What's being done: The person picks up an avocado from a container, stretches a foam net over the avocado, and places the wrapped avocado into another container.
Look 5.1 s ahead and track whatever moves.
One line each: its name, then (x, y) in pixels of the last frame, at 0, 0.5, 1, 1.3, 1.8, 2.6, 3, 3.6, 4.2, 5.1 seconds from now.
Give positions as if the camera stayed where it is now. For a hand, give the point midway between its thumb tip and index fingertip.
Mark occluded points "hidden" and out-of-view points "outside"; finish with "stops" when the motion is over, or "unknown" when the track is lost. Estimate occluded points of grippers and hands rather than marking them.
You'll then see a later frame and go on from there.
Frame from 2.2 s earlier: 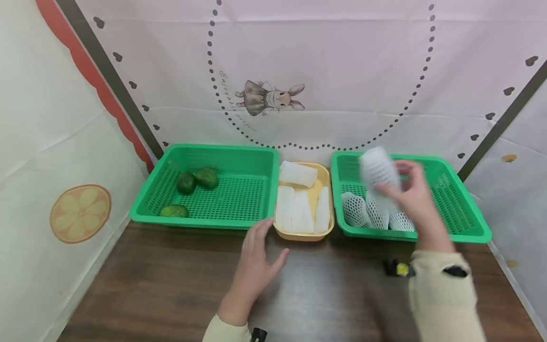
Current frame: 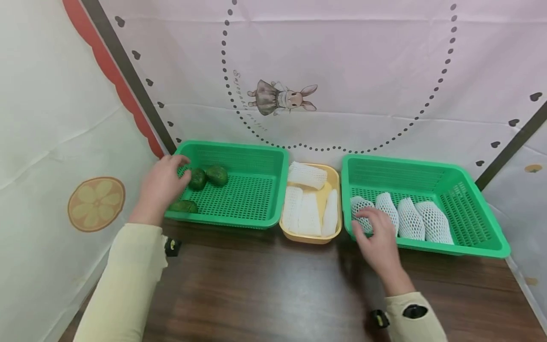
green avocado: (185, 207) (190, 207) (190, 206) (191, 206) (189, 206) (186, 198) (182, 188) (198, 173) (264, 219) (293, 255)
left hand: (181, 169) (184, 197) (187, 201) (187, 202) (184, 202) (182, 196) (174, 183) (194, 168) (264, 211) (292, 248)
right hand: (345, 218) (342, 235) (355, 238) (358, 240) (359, 242) (365, 243) (365, 241) (355, 222) (328, 204) (326, 207)

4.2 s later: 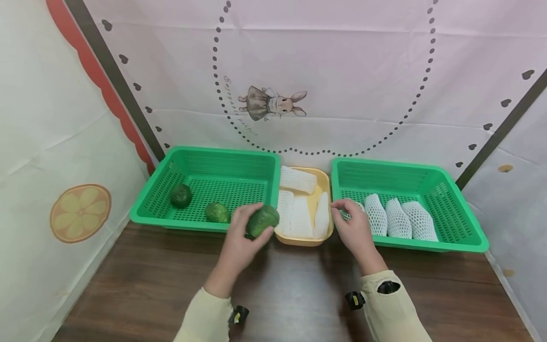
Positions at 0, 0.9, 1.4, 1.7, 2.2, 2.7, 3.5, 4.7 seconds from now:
green avocado: (263, 220) (293, 256) (294, 268) (295, 266) (299, 282) stops
white foam net: (321, 215) (321, 215) (321, 215) (322, 208) (322, 202) (322, 201) hidden (299, 259)
left hand: (257, 215) (286, 252) (287, 262) (285, 263) (271, 264) (285, 253) (276, 235) (276, 257)
right hand: (321, 206) (319, 209) (314, 210) (307, 215) (304, 220) (305, 215) (305, 204) (300, 247)

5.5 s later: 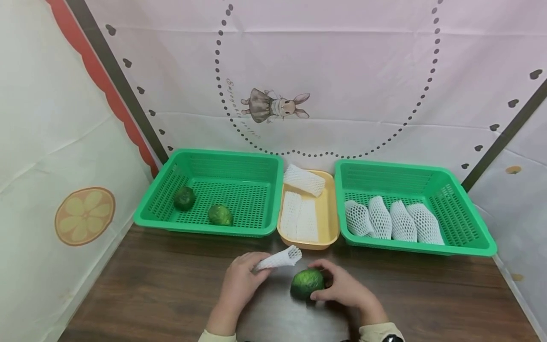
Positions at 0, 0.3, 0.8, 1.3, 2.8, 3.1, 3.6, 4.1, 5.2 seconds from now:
green avocado: (308, 284) (324, 253) (322, 248) (319, 251) (310, 267) (312, 266) (312, 262) (310, 266) (314, 269)
white foam net: (279, 258) (282, 261) (292, 253) (299, 251) (294, 263) (296, 264) (308, 260) (309, 264) (315, 269)
left hand: (262, 262) (265, 263) (278, 253) (294, 251) (305, 262) (304, 260) (299, 260) (301, 262) (307, 270)
right hand: (299, 278) (314, 252) (316, 245) (312, 249) (310, 260) (307, 262) (308, 261) (304, 265) (318, 251)

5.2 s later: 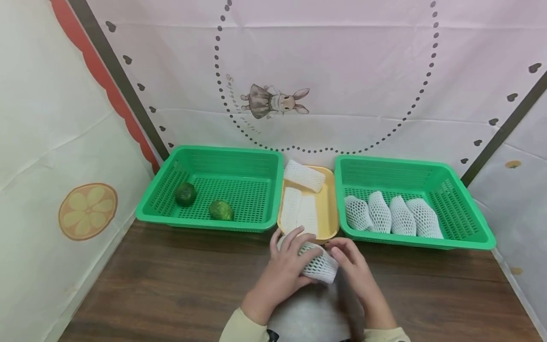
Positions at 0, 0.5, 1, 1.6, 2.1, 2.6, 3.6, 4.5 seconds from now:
green avocado: (313, 262) (324, 249) (370, 197) (358, 207) stops
green avocado: (221, 210) (221, 210) (221, 210) (221, 210) (223, 211) (225, 212) (223, 190) (293, 256)
white foam net: (315, 263) (325, 250) (370, 196) (357, 205) stops
left hand: (307, 264) (315, 258) (289, 247) (285, 249) (243, 210) (221, 203) (219, 186) (287, 251)
right hand: (317, 245) (321, 229) (368, 187) (354, 199) (378, 203) (359, 226) (354, 229) (350, 229)

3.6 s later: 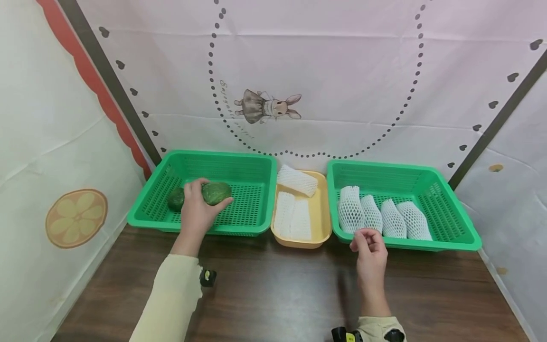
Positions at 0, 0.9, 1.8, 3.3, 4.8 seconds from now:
green avocado: (216, 194) (287, 259) (289, 264) (287, 269) (292, 274)
white foam net: (300, 219) (300, 219) (300, 219) (297, 215) (299, 253)
left hand: (212, 190) (280, 254) (283, 261) (276, 268) (282, 253)
right hand: (346, 231) (343, 232) (340, 232) (289, 220) (295, 239)

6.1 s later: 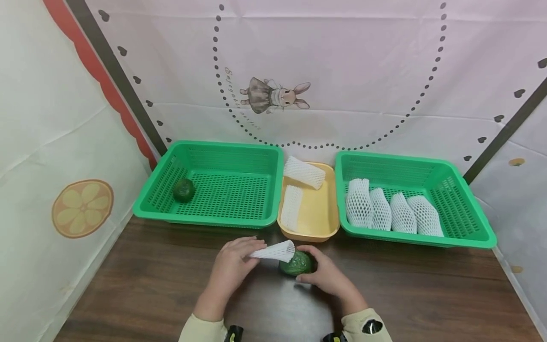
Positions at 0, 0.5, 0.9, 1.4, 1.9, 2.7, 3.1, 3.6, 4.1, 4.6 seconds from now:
green avocado: (297, 264) (315, 247) (312, 253) (308, 259) (304, 254) (301, 255) (302, 261) (302, 260) (303, 261) (308, 261)
white foam net: (275, 252) (277, 251) (288, 255) (287, 260) (286, 255) (283, 254) (287, 261) (300, 259) (304, 260) (308, 261)
left hand: (254, 251) (260, 251) (273, 254) (285, 259) (290, 254) (299, 247) (301, 255) (292, 259) (296, 260) (303, 258)
right hand: (286, 259) (306, 245) (300, 250) (294, 256) (307, 251) (301, 252) (304, 254) (309, 254) (308, 255) (309, 248)

